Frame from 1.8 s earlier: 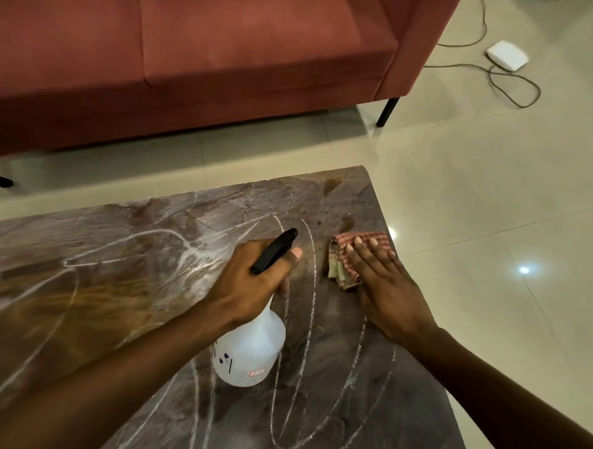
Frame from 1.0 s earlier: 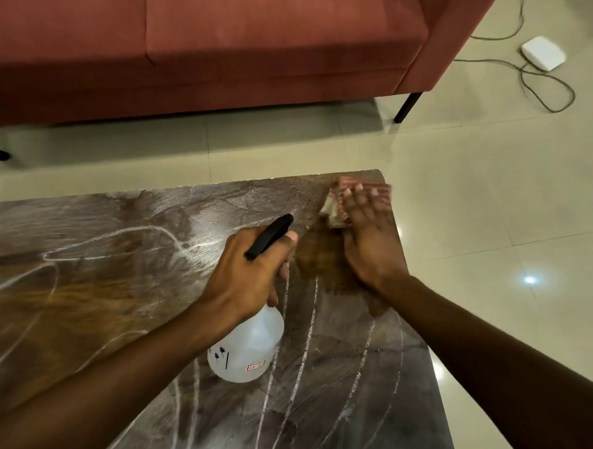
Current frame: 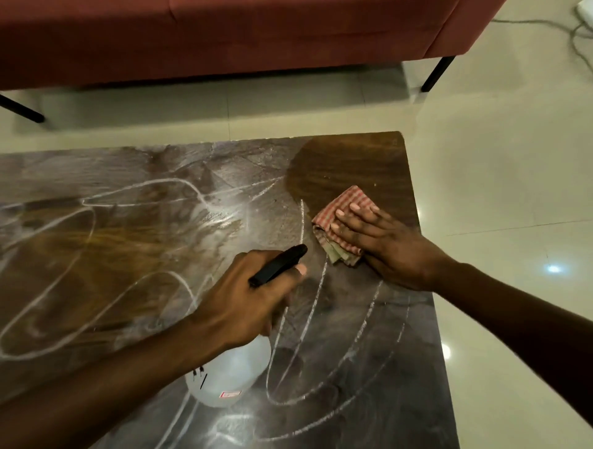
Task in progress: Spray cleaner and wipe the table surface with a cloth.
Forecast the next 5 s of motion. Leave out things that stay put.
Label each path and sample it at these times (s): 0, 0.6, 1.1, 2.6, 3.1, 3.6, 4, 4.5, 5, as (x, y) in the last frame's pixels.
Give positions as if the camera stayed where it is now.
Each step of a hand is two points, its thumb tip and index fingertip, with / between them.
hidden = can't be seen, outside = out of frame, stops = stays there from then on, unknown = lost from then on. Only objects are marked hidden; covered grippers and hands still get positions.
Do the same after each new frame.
white spray bottle with black nozzle: (234, 356) outside outside outside outside outside outside outside outside
red checkered cloth: (346, 224) (393, 207) (394, 235) (384, 433) outside outside (309, 430) (337, 357) (347, 313)
left hand: (302, 264)/(291, 293) (313, 355)/(287, 384) (353, 372)/(322, 393) outside outside outside outside (234, 409)/(222, 444) (203, 383)/(205, 405)
right hand: (361, 251)/(339, 221) (397, 231)/(386, 195) (393, 267)/(378, 230) outside/(378, 437) outside outside outside/(295, 426) (320, 394)/(318, 350) (333, 346)/(344, 305)

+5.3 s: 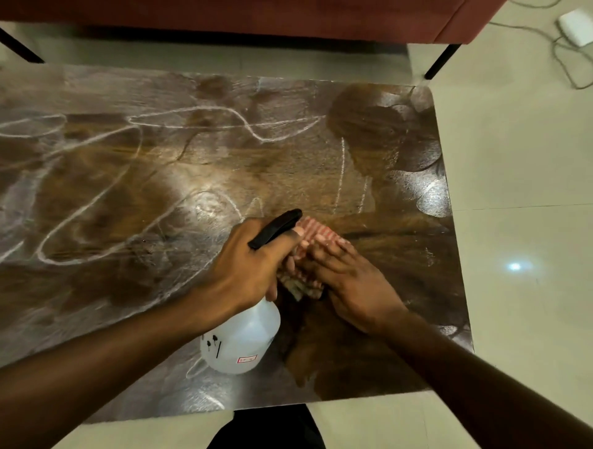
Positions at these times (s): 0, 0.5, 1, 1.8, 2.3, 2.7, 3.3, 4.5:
white spray bottle with black nozzle: (244, 323) (256, 263) (259, 235) (226, 214) (201, 212) (160, 253) (98, 330) outside
red checkered cloth: (315, 255) (311, 216) (311, 182) (345, 92) (296, 92) (246, 165) (256, 230) (279, 342)
left hand: (297, 227)/(289, 258) (300, 173)/(293, 208) (294, 151)/(291, 178) (257, 125)/(263, 150) (237, 122)/(242, 153) (213, 162)/(213, 195) (185, 231)/(171, 267) (179, 373)/(179, 390)
right hand: (336, 277)/(311, 244) (321, 250)/(296, 219) (327, 210)/(308, 182) (354, 116)/(349, 88) (310, 113)/(296, 87) (262, 190)/(239, 168) (281, 253)/(252, 230) (304, 389)/(275, 350)

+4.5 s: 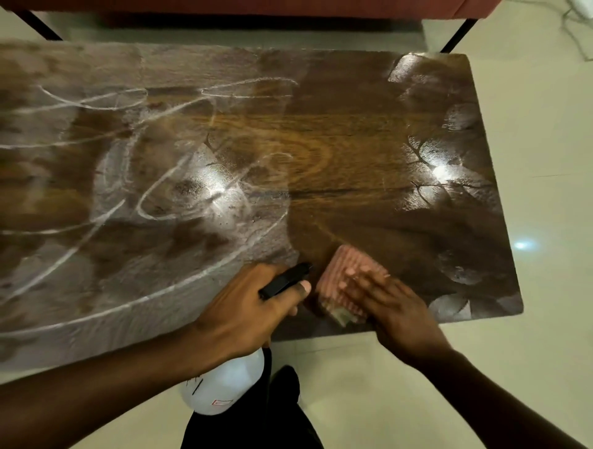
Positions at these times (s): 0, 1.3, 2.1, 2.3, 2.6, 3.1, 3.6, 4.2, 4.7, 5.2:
white spray bottle with black nozzle: (229, 368) (175, 434) (134, 377) (125, 359) (107, 336) (107, 284) (132, 229) (149, 172) (159, 153) (173, 135)
red checkered cloth: (350, 282) (308, 294) (319, 223) (230, 269) (294, 200) (215, 242) (214, 184) (229, 117) (336, 55) (293, 60)
left hand: (308, 280)/(297, 302) (235, 322)/(234, 342) (187, 273)/(202, 284) (181, 258)/(186, 284) (167, 239)/(173, 270) (165, 190)/(169, 221) (172, 140)/(179, 172) (176, 89)/(186, 122) (183, 72)/(197, 103) (196, 55)/(208, 87)
right hand: (377, 319)/(348, 288) (340, 323)/(321, 287) (312, 255)/(313, 219) (227, 315)/(215, 285) (307, 232)/(297, 195) (240, 250)/(216, 230) (204, 225)/(196, 198) (227, 151)/(220, 119) (329, 86)/(332, 60) (310, 87)/(299, 56)

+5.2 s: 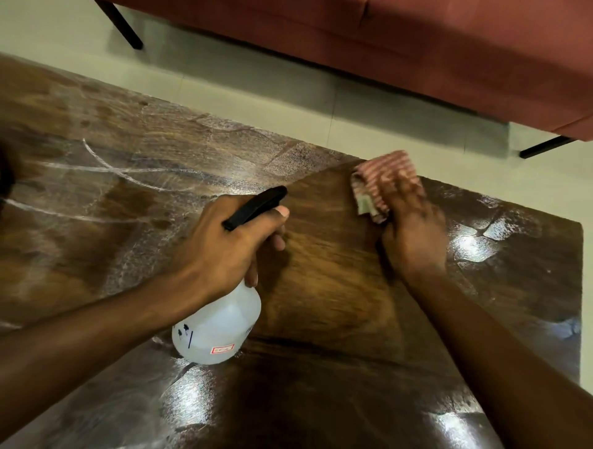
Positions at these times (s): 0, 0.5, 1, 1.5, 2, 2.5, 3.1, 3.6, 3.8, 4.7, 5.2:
white spray bottle with black nozzle: (221, 310) (190, 316) (100, 397) outside outside outside outside outside outside outside outside
red checkered cloth: (385, 184) (292, 175) (233, 256) (197, 275) (227, 320) (311, 409) outside (216, 443) outside (42, 419) outside
left hand: (283, 209)/(282, 235) (240, 211)/(244, 220) (168, 271)/(186, 266) (108, 369)/(133, 372) outside outside outside outside outside outside outside
right hand: (395, 223)/(392, 181) (323, 206)/(313, 167) (257, 290)/(229, 257) (212, 329)/(195, 295) (228, 365)/(228, 314) outside/(307, 406) outside outside/(222, 433) outside outside/(65, 420) outside

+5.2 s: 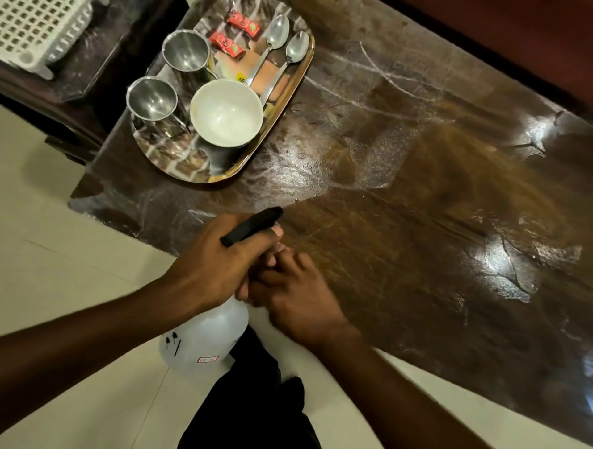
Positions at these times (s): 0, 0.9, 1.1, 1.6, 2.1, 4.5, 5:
white spray bottle with black nozzle: (209, 322) (229, 271) (246, 249) (286, 194) (324, 138) (353, 125) (299, 158)
red checkered cloth: (273, 255) (356, 123) (313, 134) (408, 52) (384, 32) (469, 89) (365, 191)
left hand: (281, 227)/(278, 246) (303, 172)/(304, 187) (319, 141)/(316, 163) (344, 94)/(339, 123) (384, 30)/(365, 74) (402, 31)/(396, 57) unknown
right hand: (264, 296)/(248, 283) (358, 152)/(354, 117) (315, 182)/(306, 162) (410, 71)/(403, 51) (395, 53)/(386, 29) (456, 128)/(457, 92) (379, 219)/(361, 188)

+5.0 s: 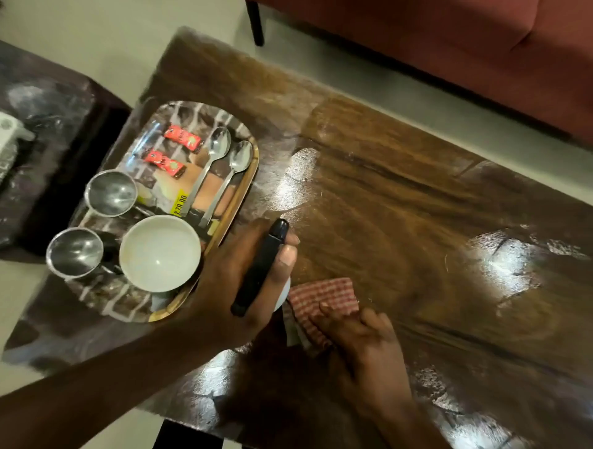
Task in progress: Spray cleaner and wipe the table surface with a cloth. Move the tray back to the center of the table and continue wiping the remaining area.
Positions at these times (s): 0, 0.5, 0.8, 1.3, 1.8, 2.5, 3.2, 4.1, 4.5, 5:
white spray bottle with black nozzle: (232, 317) (152, 393) (127, 395) (152, 384) stops
red checkered cloth: (321, 312) (268, 405) (262, 386) stops
patterned tray with cups, bowl and spoons: (164, 212) (164, 212) (164, 212) (164, 212) (166, 215) (126, 181) hidden hidden outside (467, 292)
right hand: (334, 350)/(314, 312) (273, 404)/(267, 378) (281, 395)/(287, 377) (247, 210)/(261, 189) (234, 119)/(224, 119) (329, 189)/(315, 175) unknown

